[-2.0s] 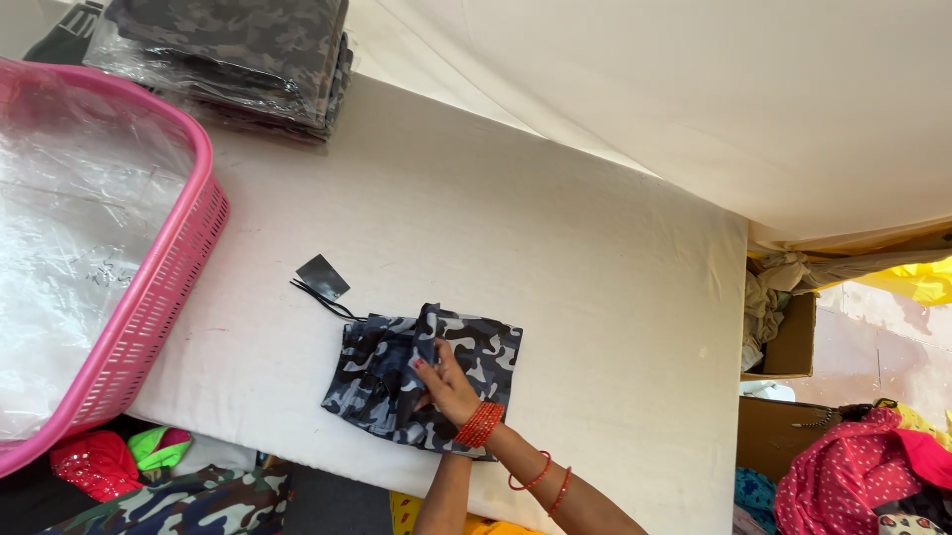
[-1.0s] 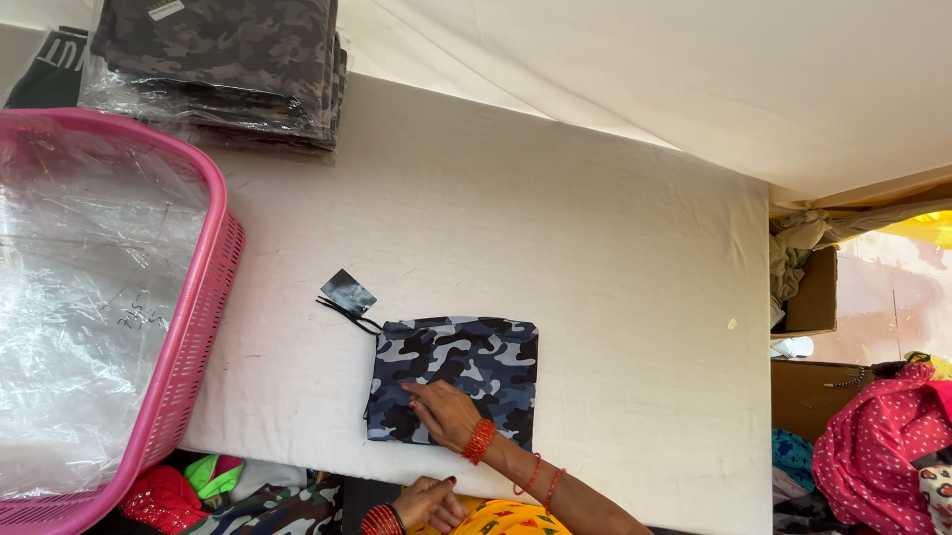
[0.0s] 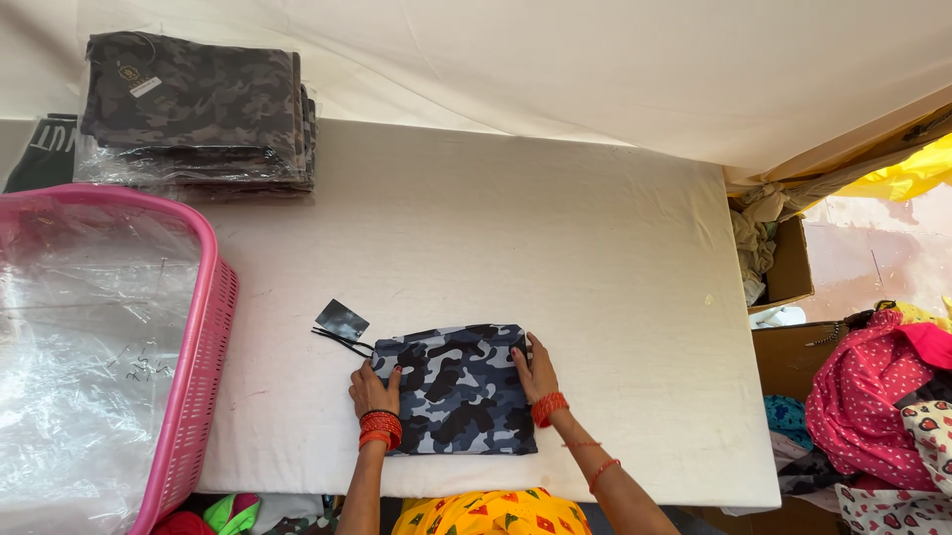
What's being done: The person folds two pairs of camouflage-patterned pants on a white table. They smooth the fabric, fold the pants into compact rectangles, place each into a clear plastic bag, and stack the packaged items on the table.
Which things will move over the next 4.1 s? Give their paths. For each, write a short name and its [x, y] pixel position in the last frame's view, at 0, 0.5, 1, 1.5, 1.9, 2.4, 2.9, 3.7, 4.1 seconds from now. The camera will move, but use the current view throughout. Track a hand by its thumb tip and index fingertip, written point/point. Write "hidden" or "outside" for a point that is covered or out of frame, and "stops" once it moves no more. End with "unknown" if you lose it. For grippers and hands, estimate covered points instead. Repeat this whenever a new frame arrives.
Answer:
blue-grey camouflage pants: [452, 389] [456, 383] [492, 328] [493, 350] stops
left hand: [399, 369]/[365, 360] [407, 373]/[376, 357] [427, 380]/[437, 351] [438, 430]/[442, 389] [446, 451]/[417, 403] [483, 362]/[474, 331] [489, 420]/[472, 367] [496, 376]/[486, 342] [496, 386]/[497, 355]
right hand: [513, 349]/[531, 332] [506, 346]/[515, 328] [576, 328]/[565, 315] [563, 354]/[556, 332] [504, 398]/[510, 359] [509, 367]/[502, 370] [507, 401]/[526, 366] [507, 363]/[517, 329] [531, 345]/[553, 311]

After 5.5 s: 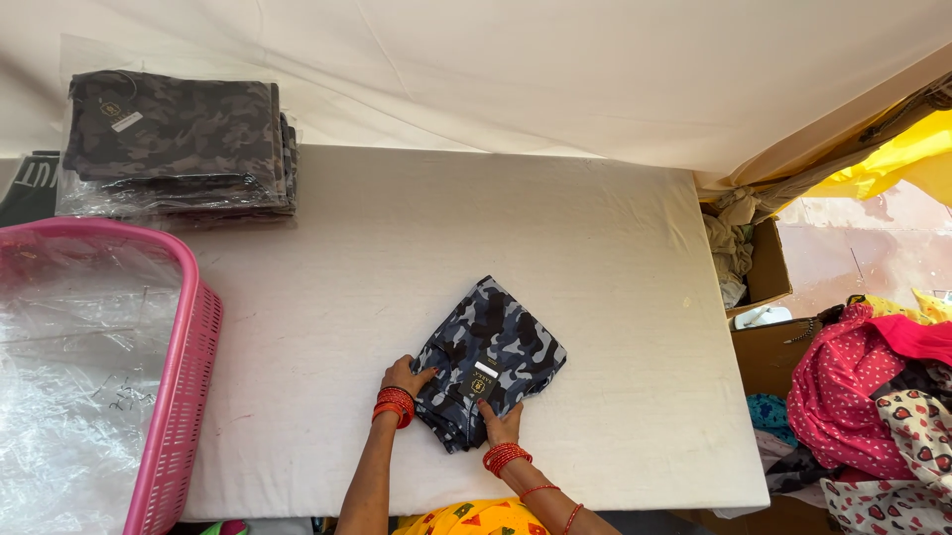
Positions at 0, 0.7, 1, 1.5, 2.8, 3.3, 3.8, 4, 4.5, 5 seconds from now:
blue-grey camouflage pants: [488, 363] [518, 390] [520, 393] [520, 393] [520, 393] [520, 393] [520, 393] [520, 393] [522, 389] [520, 384]
clear plastic bag: hidden hidden hidden hidden [36, 350] [130, 292] [374, 343] [367, 340] [350, 350] [351, 336]
left hand: [437, 372]/[415, 368] [490, 453]/[480, 452] [216, 385]/[215, 378] [182, 346]/[120, 313] [191, 340]/[199, 332] [266, 288]/[266, 289] [413, 386]/[432, 369] [395, 399]/[412, 381] [445, 418]/[445, 402] [512, 430]/[493, 426]
right hand: [479, 400]/[505, 391] [571, 391]/[586, 373] [623, 389]/[624, 389] [616, 431]/[631, 433] [604, 428]/[623, 430] [608, 429]/[627, 430] [597, 428]/[609, 424] [599, 427]/[612, 425] [582, 404]/[598, 399] [550, 394]/[576, 379]

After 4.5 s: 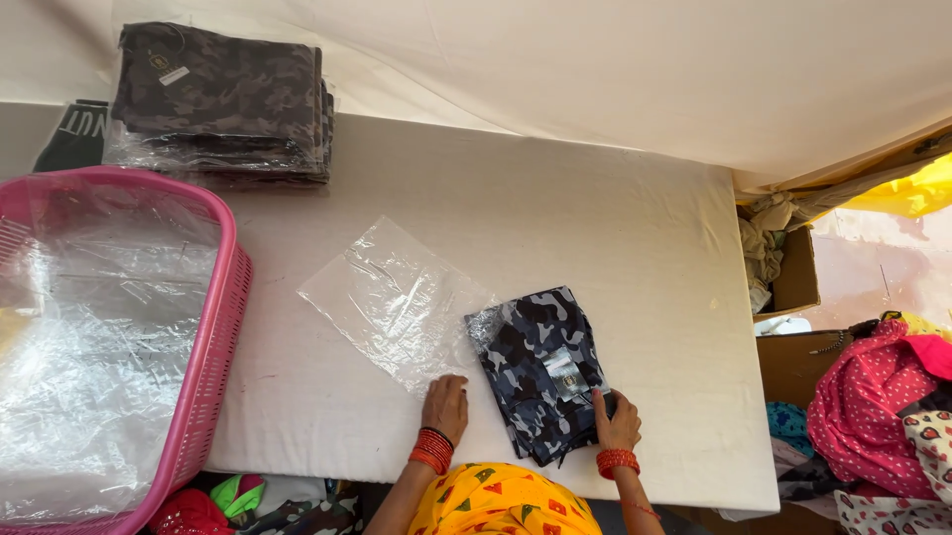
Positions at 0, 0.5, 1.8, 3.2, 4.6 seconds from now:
blue-grey camouflage pants: [538, 373] [536, 367] [533, 350] [536, 352] [561, 355]
clear plastic bag: [399, 305] [401, 291] [401, 291] [352, 283] [373, 364]
left hand: [462, 393]/[462, 377] [524, 412]/[505, 406] [503, 379]/[511, 366] [408, 365]/[403, 347] [454, 372]/[453, 373]
right hand: [595, 393]/[611, 391] [565, 380]/[591, 369] [532, 408]/[543, 370] [543, 406]/[551, 381] [601, 400]/[601, 380]

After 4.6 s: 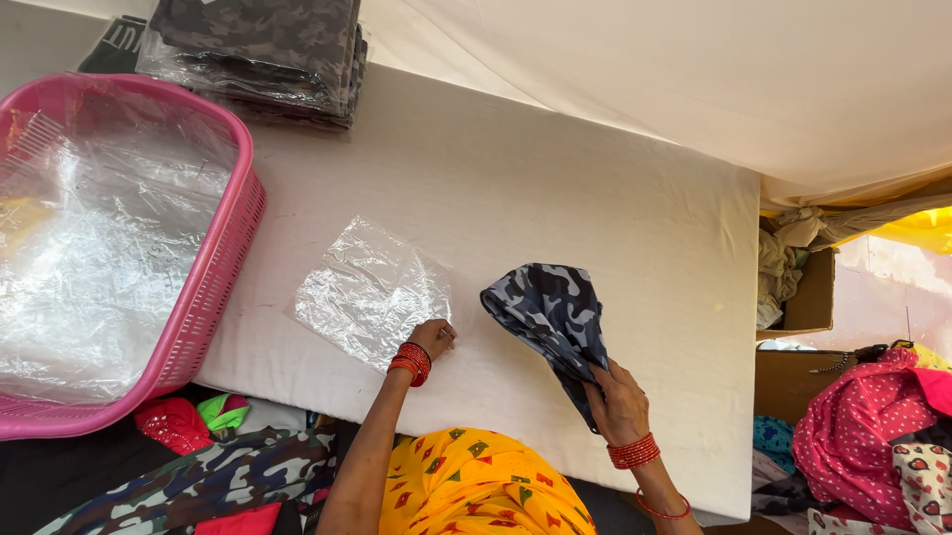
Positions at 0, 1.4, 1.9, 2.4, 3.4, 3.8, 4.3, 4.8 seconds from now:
blue-grey camouflage pants: [559, 328] [515, 355] [529, 331] [533, 342] [508, 333] [504, 342] [502, 360] [501, 361]
clear plastic bag: [373, 297] [369, 325] [373, 325] [377, 323] [379, 319] [369, 329] [371, 307] [389, 305]
left hand: [451, 335]/[451, 336] [444, 334]/[453, 324] [450, 359]/[470, 309] [456, 337]/[471, 305] [463, 367]/[447, 321] [457, 358]/[448, 308] [442, 346]/[456, 306] [455, 376]/[495, 325]
right hand: [590, 384]/[595, 364] [556, 395]/[550, 376] [568, 373]/[565, 353] [568, 385]/[563, 364] [554, 374]/[551, 352] [543, 384]/[537, 362] [530, 390]/[521, 378] [527, 384]/[519, 375]

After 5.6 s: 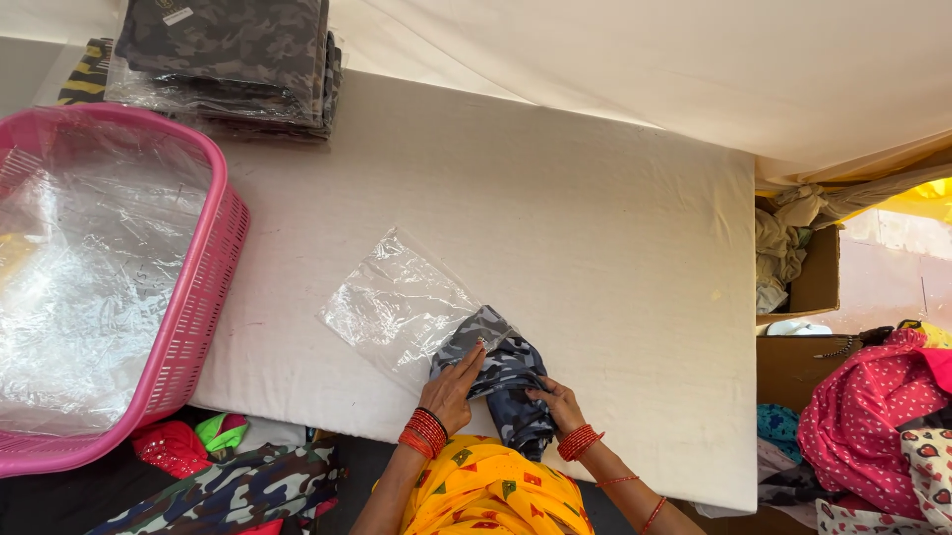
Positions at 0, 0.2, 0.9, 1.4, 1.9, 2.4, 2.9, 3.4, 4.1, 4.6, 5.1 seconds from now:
blue-grey camouflage pants: [498, 372] [469, 371] [411, 334] [411, 336] [430, 325] [409, 326] [413, 325] [432, 332] [461, 306] [508, 324] [515, 323]
clear plastic bag: [409, 315] [406, 321] [422, 341] [414, 335] [435, 325] [424, 330] [425, 328] [432, 332] [462, 312] [499, 328] [504, 326]
left hand: [455, 400]/[481, 346] [474, 401]/[505, 353] [496, 415]/[530, 378] [489, 419]/[515, 363] [510, 404]/[516, 356] [508, 415]/[520, 362] [459, 351]/[452, 322] [437, 366]/[420, 327] [414, 400]/[437, 387] [432, 392]/[421, 377] [416, 392]/[415, 394]
right hand: [530, 392]/[525, 381] [508, 394]/[500, 379] [445, 357]/[434, 335] [469, 349]/[476, 314] [490, 354]/[491, 325] [440, 344]/[432, 309] [469, 358]/[460, 314] [542, 356]/[539, 332] [504, 383]/[514, 384] [504, 359]/[509, 332] [523, 358]/[528, 330]

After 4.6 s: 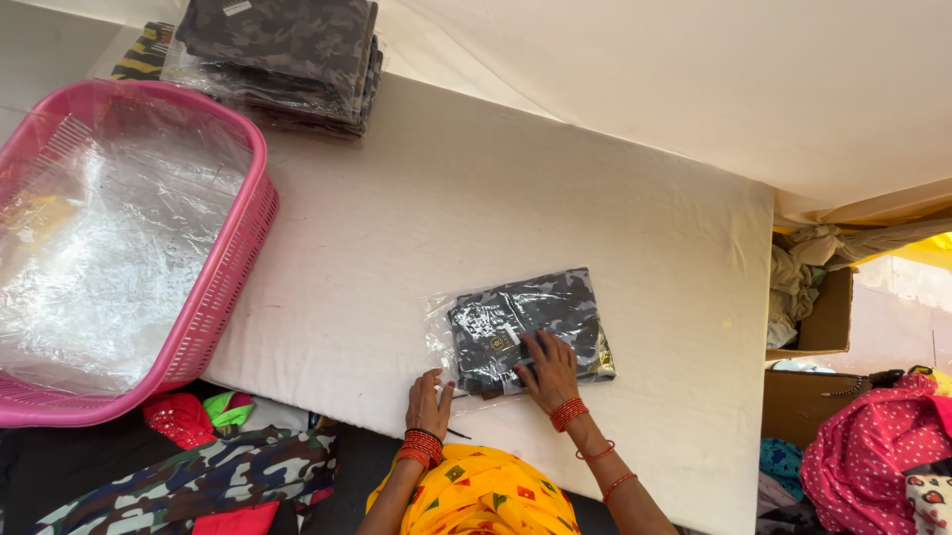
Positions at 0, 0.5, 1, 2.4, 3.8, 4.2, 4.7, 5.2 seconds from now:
blue-grey camouflage pants: [528, 330] [534, 331] [530, 335] [513, 328] [528, 355] [521, 330] [471, 278] [260, 16]
clear plastic bag: [519, 333] [523, 332] [521, 338] [501, 330] [518, 352] [513, 328] [463, 276] [247, 14]
left hand: [446, 389]/[437, 372] [428, 387]/[427, 390] [442, 347]/[447, 348] [393, 323]/[389, 313] [459, 361]/[446, 365] [454, 342]/[447, 343] [396, 272]/[393, 263] [150, 15]/[136, 6]
right hand: [521, 364]/[528, 338] [539, 366]/[547, 338] [531, 378]/[536, 352] [587, 326]/[604, 318] [581, 349]/[602, 346] [578, 337]/[587, 332] [525, 285]/[537, 274] [344, 21]/[361, 14]

